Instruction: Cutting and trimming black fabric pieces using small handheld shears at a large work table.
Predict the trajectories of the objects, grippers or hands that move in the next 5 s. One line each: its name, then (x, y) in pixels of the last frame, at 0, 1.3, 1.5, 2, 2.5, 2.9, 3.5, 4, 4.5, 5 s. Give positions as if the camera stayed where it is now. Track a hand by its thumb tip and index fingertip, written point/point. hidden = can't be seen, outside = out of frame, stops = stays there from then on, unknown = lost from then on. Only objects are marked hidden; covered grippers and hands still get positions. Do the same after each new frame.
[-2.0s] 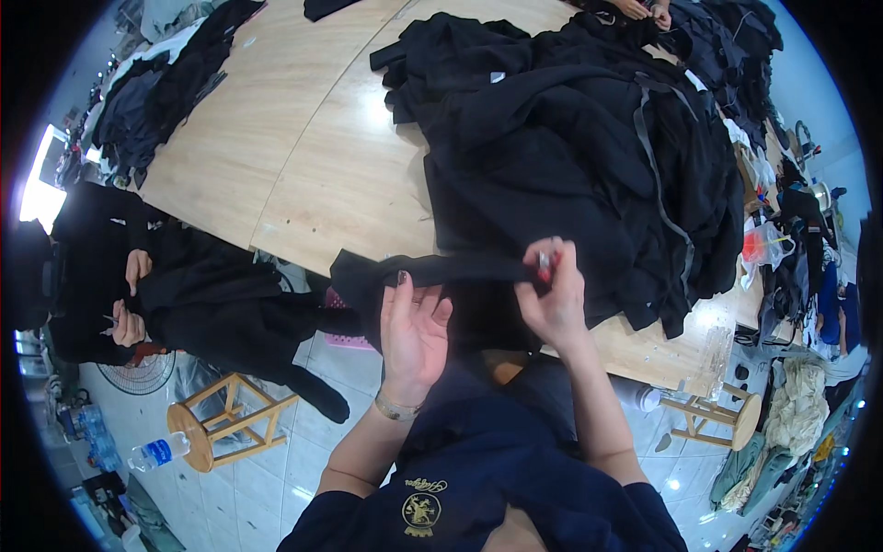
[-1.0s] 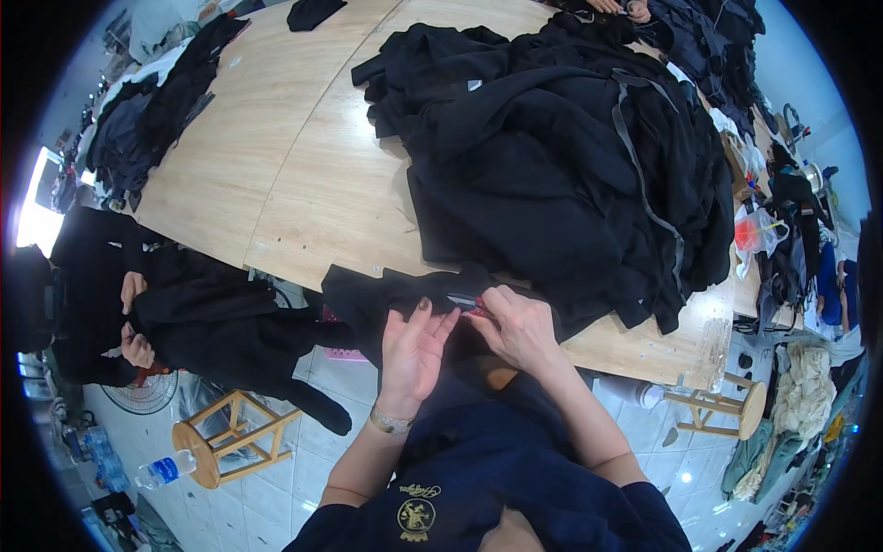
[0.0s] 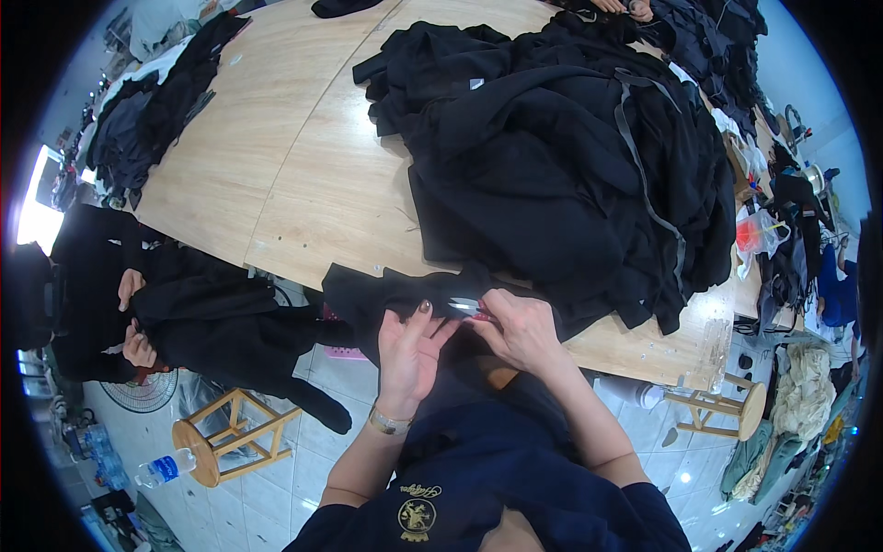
red-handled thread snips: (473, 309) (464, 311) (477, 304) (475, 308) (473, 307) (471, 315) (473, 309) (467, 311) (487, 292) (510, 269)
right hand: (471, 322)/(492, 313) (459, 325)/(486, 315) (463, 318)/(488, 309) (465, 324)/(488, 312) (461, 318)/(483, 310) (458, 327)/(482, 324) (459, 321)/(480, 319) (455, 323)/(477, 319) (467, 307)/(487, 306) (482, 287)/(490, 283)

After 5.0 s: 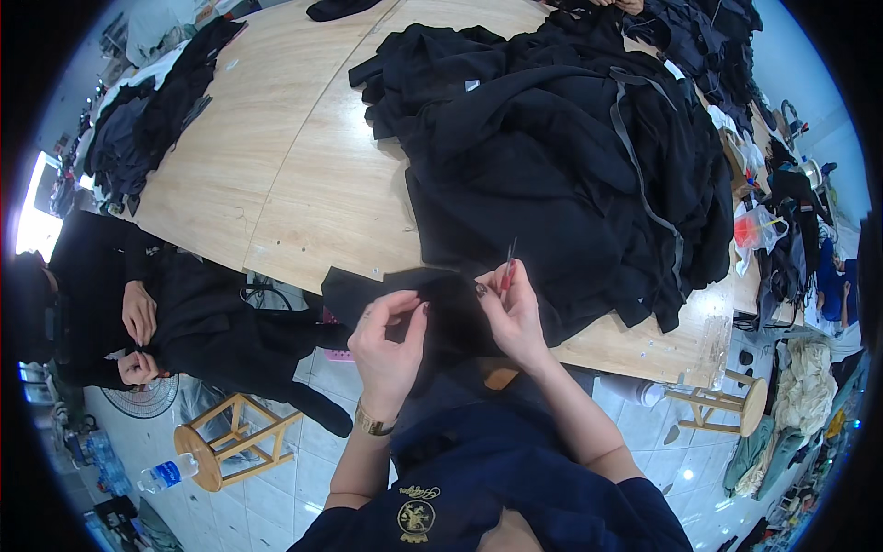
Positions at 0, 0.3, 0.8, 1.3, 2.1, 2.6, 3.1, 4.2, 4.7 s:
red-handled thread snips: (508, 270) (511, 265) (510, 292) (472, 303) (466, 297) (482, 284) (467, 355) (475, 299) (473, 299)
left hand: (419, 308)/(411, 295) (431, 307)/(428, 284) (400, 280)/(418, 276) (395, 278)/(420, 273) (398, 285)/(424, 276) (404, 280)/(416, 277) (397, 279)/(407, 277) (408, 286)/(417, 286) (400, 284)/(409, 284)
right hand: (480, 289)/(489, 284) (480, 288)/(494, 283) (476, 302)/(503, 295) (462, 321)/(492, 313) (460, 315)/(486, 308) (462, 304)/(481, 296) (465, 345)/(463, 338) (456, 316)/(484, 308) (463, 317)/(488, 307)

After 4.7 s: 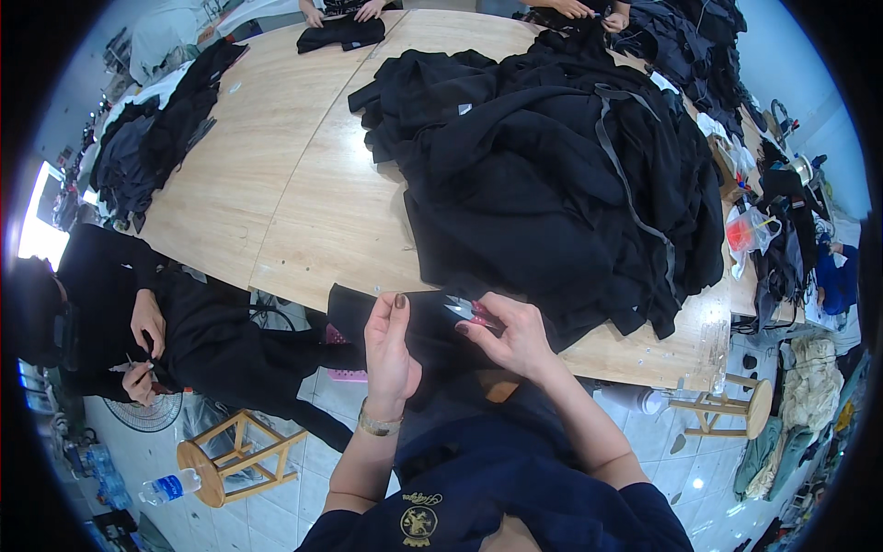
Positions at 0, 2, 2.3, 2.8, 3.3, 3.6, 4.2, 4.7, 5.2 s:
left hand: (399, 298)/(408, 298) (401, 287)/(421, 283) unknown

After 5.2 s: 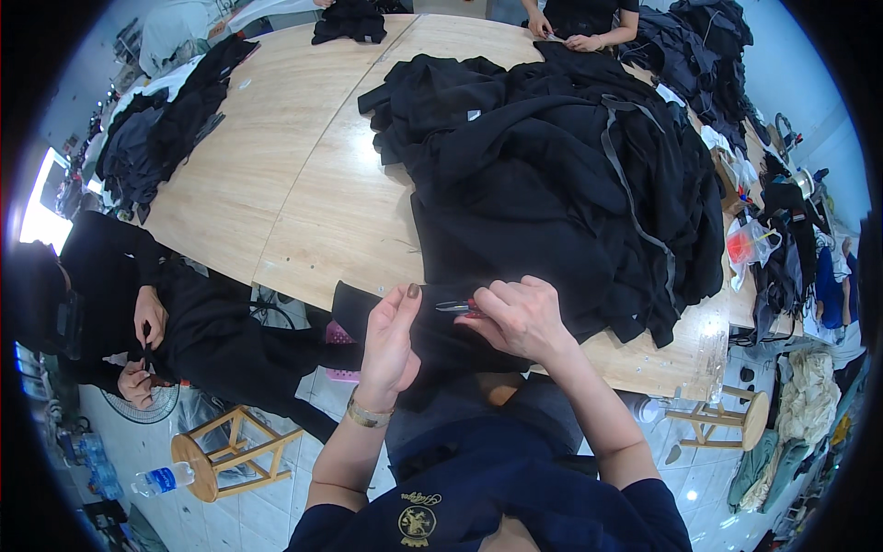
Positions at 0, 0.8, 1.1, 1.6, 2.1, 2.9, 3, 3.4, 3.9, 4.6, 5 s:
red-handled thread snips: (462, 306) (460, 306) (462, 307) (458, 306) (485, 273) (487, 274) (477, 299) (505, 267) (478, 309) (473, 308) (467, 305)
right hand: (462, 321)/(489, 309) (461, 319)/(488, 309) (463, 320)/(489, 309) (458, 320)/(485, 309) (460, 297)/(481, 270) (477, 286)/(481, 273) (469, 303)/(466, 289) (483, 280)/(488, 279) (469, 323)/(494, 316) (464, 322)/(491, 315) (453, 318)/(482, 317)

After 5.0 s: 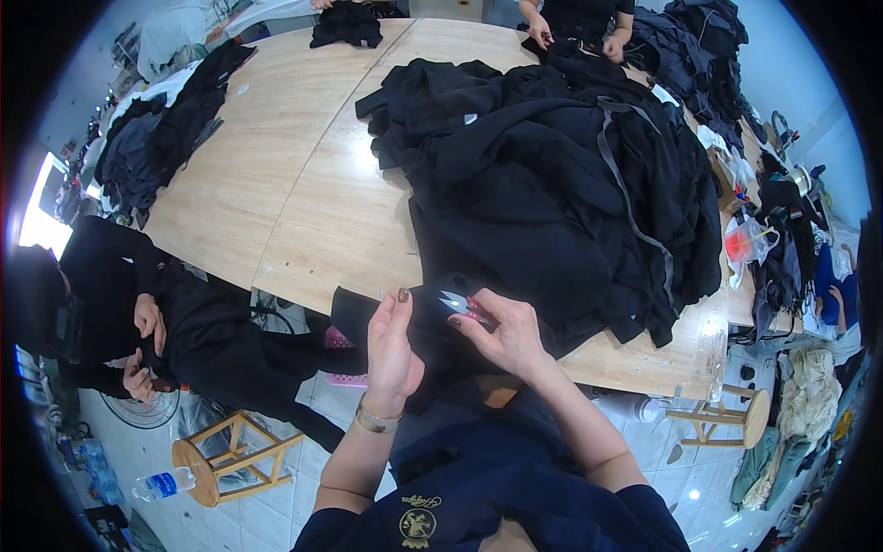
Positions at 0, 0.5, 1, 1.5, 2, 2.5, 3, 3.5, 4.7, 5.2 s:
red-handled thread snips: (465, 308) (480, 290) (459, 305) (471, 285) (489, 250) (469, 297) (478, 277) (533, 284) (559, 326) (543, 311)
black garment: (436, 328) (440, 323) (431, 328) (439, 323) (442, 321) (434, 325) (437, 324) (451, 345) (446, 316) (449, 317)
left hand: (404, 291)/(418, 290) (402, 292)/(415, 290) (390, 294)/(405, 281) (390, 294)/(405, 282) (393, 289)/(403, 289) (392, 283)/(404, 284) (391, 284)/(402, 289) (399, 352)/(404, 349) (368, 345)/(364, 345) (382, 293)/(386, 295)
right hand: (451, 321)/(480, 319) (467, 297)/(482, 310) (446, 315)/(470, 318) (460, 294)/(475, 307) (470, 257)/(470, 262) (458, 312)/(483, 307) (472, 291)/(491, 288) (509, 296)/(528, 299) (544, 334)/(557, 332) (515, 314)/(533, 320)

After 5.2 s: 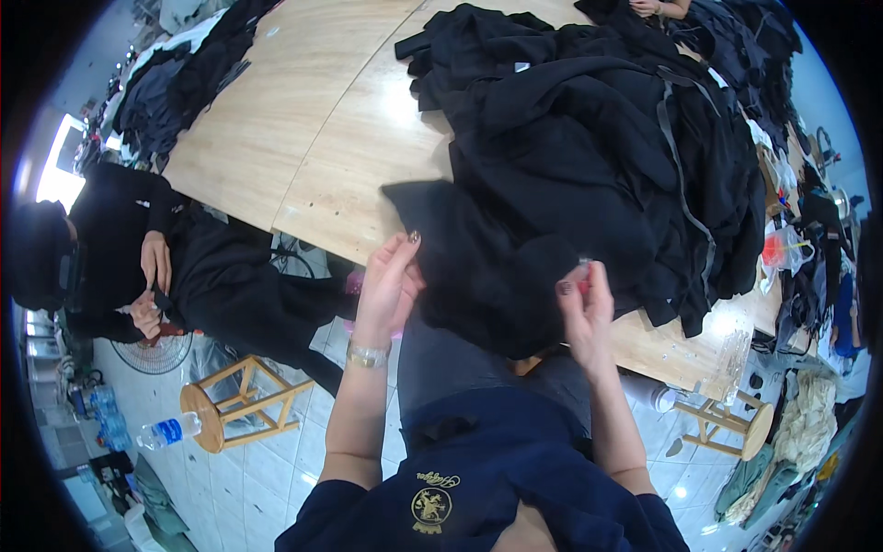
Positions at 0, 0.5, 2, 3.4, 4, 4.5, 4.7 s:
red-handled thread snips: (584, 280) (513, 297) (510, 289) (514, 288) (513, 286) (535, 267) (526, 280)
black garment: (483, 273) (498, 259) (500, 254) (502, 254) (502, 253) (502, 264) (500, 263)
left hand: (412, 241)/(416, 243) (477, 283)/(481, 279) (464, 273)/(481, 275) (466, 273)/(478, 270) (467, 275)/(480, 274) (466, 274)/(475, 278) (464, 271)/(472, 275)
right hand: (554, 279)/(572, 288) (509, 297)/(511, 277) (500, 301)/(524, 298) (502, 296)/(521, 297) (502, 294)/(520, 294) (521, 274)/(524, 287) (514, 286)/(522, 294)

